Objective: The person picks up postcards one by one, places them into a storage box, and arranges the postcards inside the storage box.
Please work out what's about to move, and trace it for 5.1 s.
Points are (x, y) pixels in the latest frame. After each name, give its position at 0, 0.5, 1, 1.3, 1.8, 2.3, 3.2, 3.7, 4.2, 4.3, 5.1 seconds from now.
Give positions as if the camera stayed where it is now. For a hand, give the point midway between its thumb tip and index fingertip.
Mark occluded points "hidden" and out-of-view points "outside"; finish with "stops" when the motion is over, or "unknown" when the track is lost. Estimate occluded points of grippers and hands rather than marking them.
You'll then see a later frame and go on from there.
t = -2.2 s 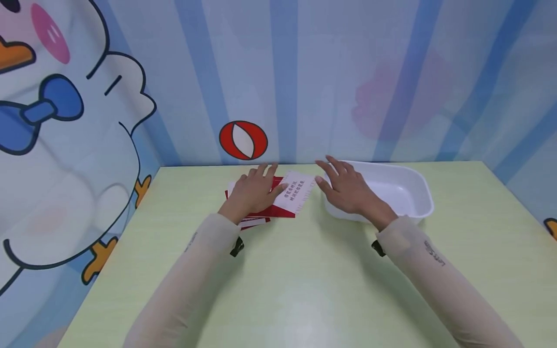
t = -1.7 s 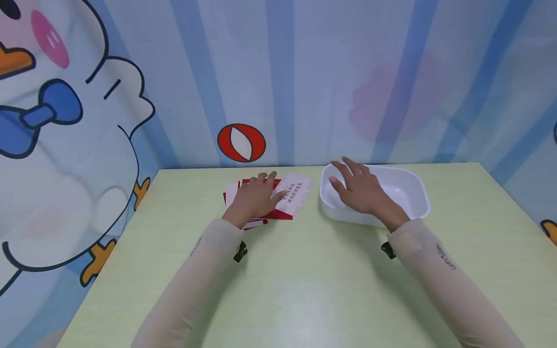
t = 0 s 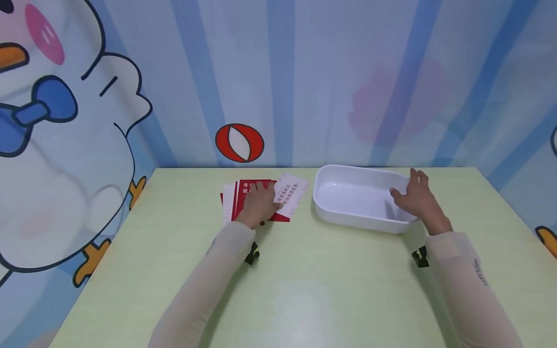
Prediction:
pale pink postcard: (286, 194) (286, 194) (285, 195) (285, 195) (285, 193) (283, 186) (277, 177) (273, 170) (277, 165) (277, 165) (293, 176)
white plastic storage box: (366, 198) (363, 199) (360, 199) (358, 199) (357, 199) (358, 198) (353, 201) (354, 201) hidden hidden hidden
left hand: (276, 195) (277, 199) (274, 199) (274, 200) (274, 194) (267, 180) (259, 176) (253, 171) (254, 167) (255, 167) (268, 170)

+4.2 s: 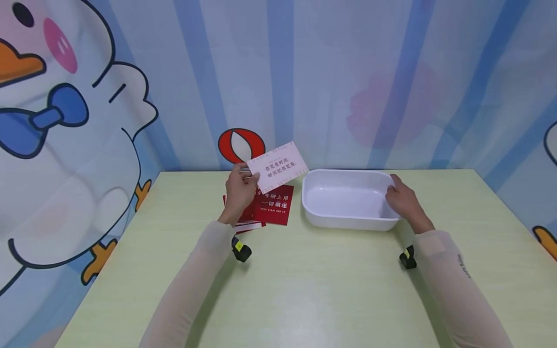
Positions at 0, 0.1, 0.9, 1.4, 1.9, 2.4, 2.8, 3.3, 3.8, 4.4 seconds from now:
pale pink postcard: (278, 167) (278, 167) (294, 178) (304, 183) (312, 186) (320, 188) (322, 190) (324, 191) (328, 192) (338, 197)
left hand: (256, 169) (256, 169) (269, 171) (279, 176) (287, 178) (295, 179) (298, 179) (301, 179) (305, 180) (315, 181)

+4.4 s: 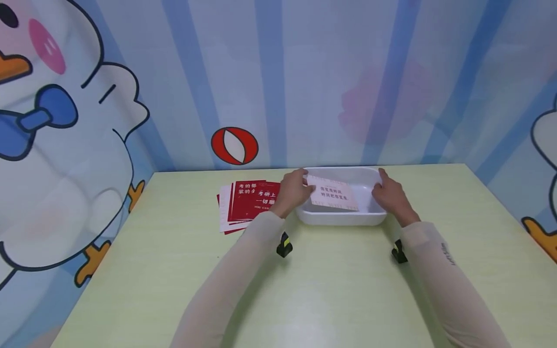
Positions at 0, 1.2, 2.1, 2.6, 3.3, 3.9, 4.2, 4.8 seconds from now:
left hand: (308, 178) (314, 192) (314, 194) (314, 194) (315, 193) (320, 185) (310, 172) (287, 171)

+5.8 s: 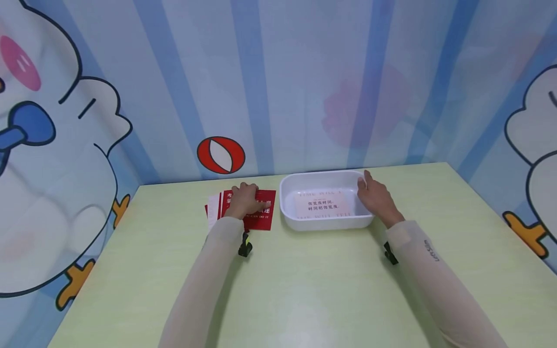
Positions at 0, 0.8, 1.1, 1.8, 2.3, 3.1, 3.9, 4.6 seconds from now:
red postcard with 'You can do it' text: (259, 211) (259, 211) (262, 212) (266, 216) (265, 217) (263, 219) (263, 223) (269, 229)

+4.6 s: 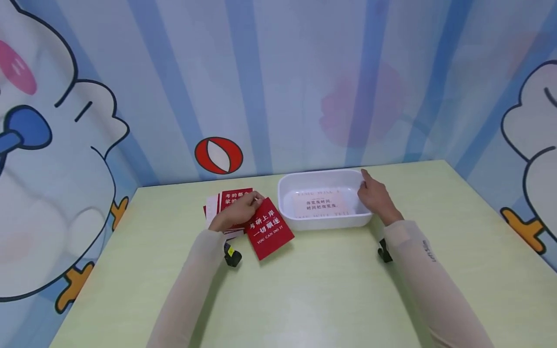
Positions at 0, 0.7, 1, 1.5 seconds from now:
red postcard with 'You can do it' text: (267, 229) (272, 226) (276, 213) (286, 195)
left hand: (265, 201) (261, 198) (260, 190) (265, 181)

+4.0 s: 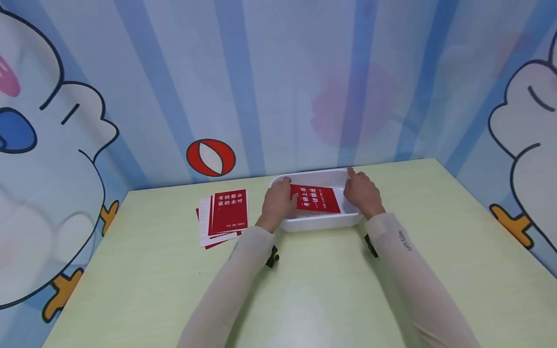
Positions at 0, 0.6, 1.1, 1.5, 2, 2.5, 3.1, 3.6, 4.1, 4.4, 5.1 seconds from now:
red postcard with 'You can do it' text: (312, 198) (313, 202) (315, 203) (315, 203) (323, 204) stops
left hand: (292, 187) (294, 194) (295, 199) (294, 199) (296, 200) (296, 200) (299, 197) (292, 184) (268, 174) (255, 179) (238, 192)

